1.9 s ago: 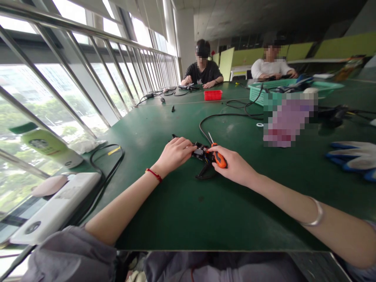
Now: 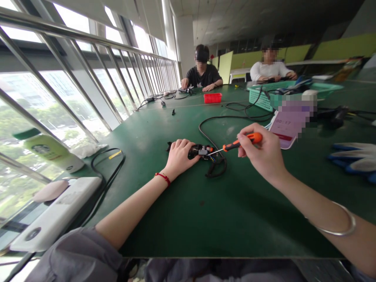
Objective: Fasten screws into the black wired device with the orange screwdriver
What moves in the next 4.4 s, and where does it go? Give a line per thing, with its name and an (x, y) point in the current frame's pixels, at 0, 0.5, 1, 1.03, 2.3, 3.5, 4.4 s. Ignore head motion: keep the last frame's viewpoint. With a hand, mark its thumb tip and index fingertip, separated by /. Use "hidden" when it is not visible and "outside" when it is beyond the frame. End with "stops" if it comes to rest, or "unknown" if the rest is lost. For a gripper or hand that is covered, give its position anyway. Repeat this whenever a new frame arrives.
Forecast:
orange screwdriver: (236, 144) (234, 144) (233, 146) (233, 146) (234, 148) (236, 152) (234, 153)
right hand: (237, 136)/(239, 141) (235, 140)/(237, 143) (236, 149)/(236, 139) (235, 149)/(236, 139) (235, 146)/(233, 135) (229, 152)/(233, 138) (229, 153)/(231, 140)

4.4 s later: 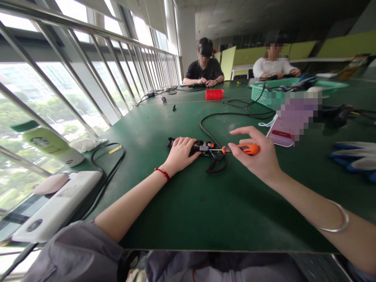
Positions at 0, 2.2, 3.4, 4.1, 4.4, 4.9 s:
orange screwdriver: (236, 149) (232, 140) (235, 140) (236, 143) (238, 148) (235, 146)
right hand: (230, 148)/(233, 135) (231, 148)/(238, 130) (231, 148)/(239, 125) (232, 147)/(235, 133) (231, 146)/(234, 136) (233, 149)/(236, 137)

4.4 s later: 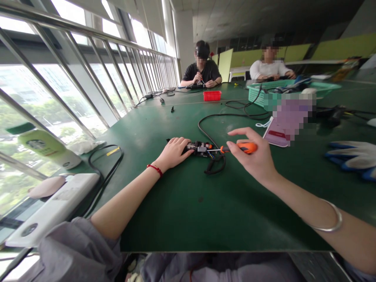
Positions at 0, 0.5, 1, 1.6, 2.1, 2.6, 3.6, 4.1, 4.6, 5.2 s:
black wired device: (192, 146) (192, 146) (192, 146) (192, 146) (192, 146) (193, 146) (190, 147) (188, 148) (159, 142) (131, 141)
orange screwdriver: (234, 148) (231, 146) (232, 146) (234, 150) (232, 150) (234, 150) (233, 154) (221, 158) (209, 174) (209, 175)
left hand: (194, 151)/(192, 144) (194, 151)/(192, 144) (194, 151)/(191, 144) (194, 151)/(191, 144) (194, 151)/(191, 144) (194, 151)/(192, 144) (192, 152)/(188, 146) (190, 152)/(188, 146) (162, 146)/(157, 142) (132, 146)/(125, 137)
right hand: (228, 147)/(230, 136) (229, 149)/(232, 137) (227, 150)/(232, 134) (226, 151)/(238, 128) (225, 151)/(233, 130) (227, 147)/(233, 133) (226, 153)/(233, 129) (220, 166)/(215, 158) (210, 184)/(204, 177) (210, 186)/(203, 178)

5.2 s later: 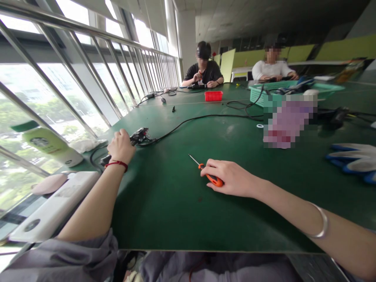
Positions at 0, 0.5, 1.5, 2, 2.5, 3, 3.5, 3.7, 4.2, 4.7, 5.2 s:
black wired device: (133, 139) (136, 128) (195, 146) (196, 146) (195, 145) (196, 146) stops
orange screwdriver: (209, 175) (214, 159) (220, 151) (220, 151) (221, 152) (224, 147) (225, 142) (223, 141) (219, 145) (217, 147) (216, 151)
left hand: (134, 145)/(127, 136) (136, 132)/(134, 125) (141, 149)/(152, 141) (147, 153)/(150, 154) (153, 151)/(156, 152) (163, 152)/(165, 154) (172, 159)/(175, 161) (185, 161)/(187, 162) (197, 148)/(198, 149) (198, 147)/(197, 148) (194, 153)/(196, 153)
right hand: (210, 185)/(203, 178) (212, 169)/(209, 164) (221, 160)/(213, 151) (221, 160)/(213, 151) (221, 161)/(213, 152) (223, 154)/(217, 146) (223, 152)/(220, 144) (220, 154)/(220, 146) (214, 155)/(215, 147) (214, 157)/(212, 148) (216, 164)/(209, 150)

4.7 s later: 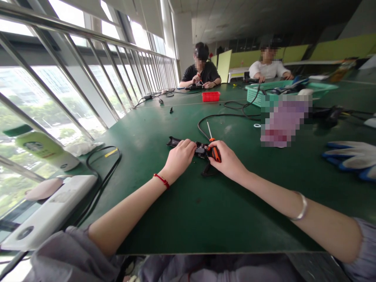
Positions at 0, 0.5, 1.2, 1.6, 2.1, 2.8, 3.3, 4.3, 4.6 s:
orange screwdriver: (214, 147) (213, 152) (214, 152) (212, 150) (214, 149) (221, 145) (232, 142) (229, 144) (230, 149)
left hand: (195, 148)/(195, 150) (192, 154)/(193, 154) (197, 164)/(200, 165) (199, 161)/(201, 162) (201, 151)/(202, 151) (202, 153)/(203, 152) (198, 155)/(196, 138) (195, 155)/(193, 143) (195, 154)/(193, 143)
right hand: (211, 158)/(209, 149) (214, 165)/(206, 151) (217, 165)/(208, 151) (214, 163)/(206, 150) (214, 155)/(207, 151) (219, 151)/(214, 144) (232, 140)/(231, 140) (229, 144)/(228, 144) (226, 147)/(226, 146)

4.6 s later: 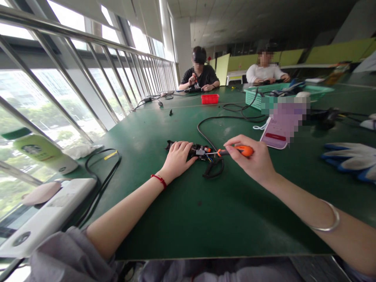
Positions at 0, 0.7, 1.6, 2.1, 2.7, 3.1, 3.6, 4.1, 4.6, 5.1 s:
right hand: (228, 150)/(228, 149) (226, 150)/(229, 139) (226, 149)/(226, 142) (225, 153)/(229, 136) (225, 150)/(227, 144) (225, 151)/(227, 143) (226, 152)/(232, 133) (224, 151)/(228, 139) (226, 151)/(229, 140) (226, 151)/(230, 135)

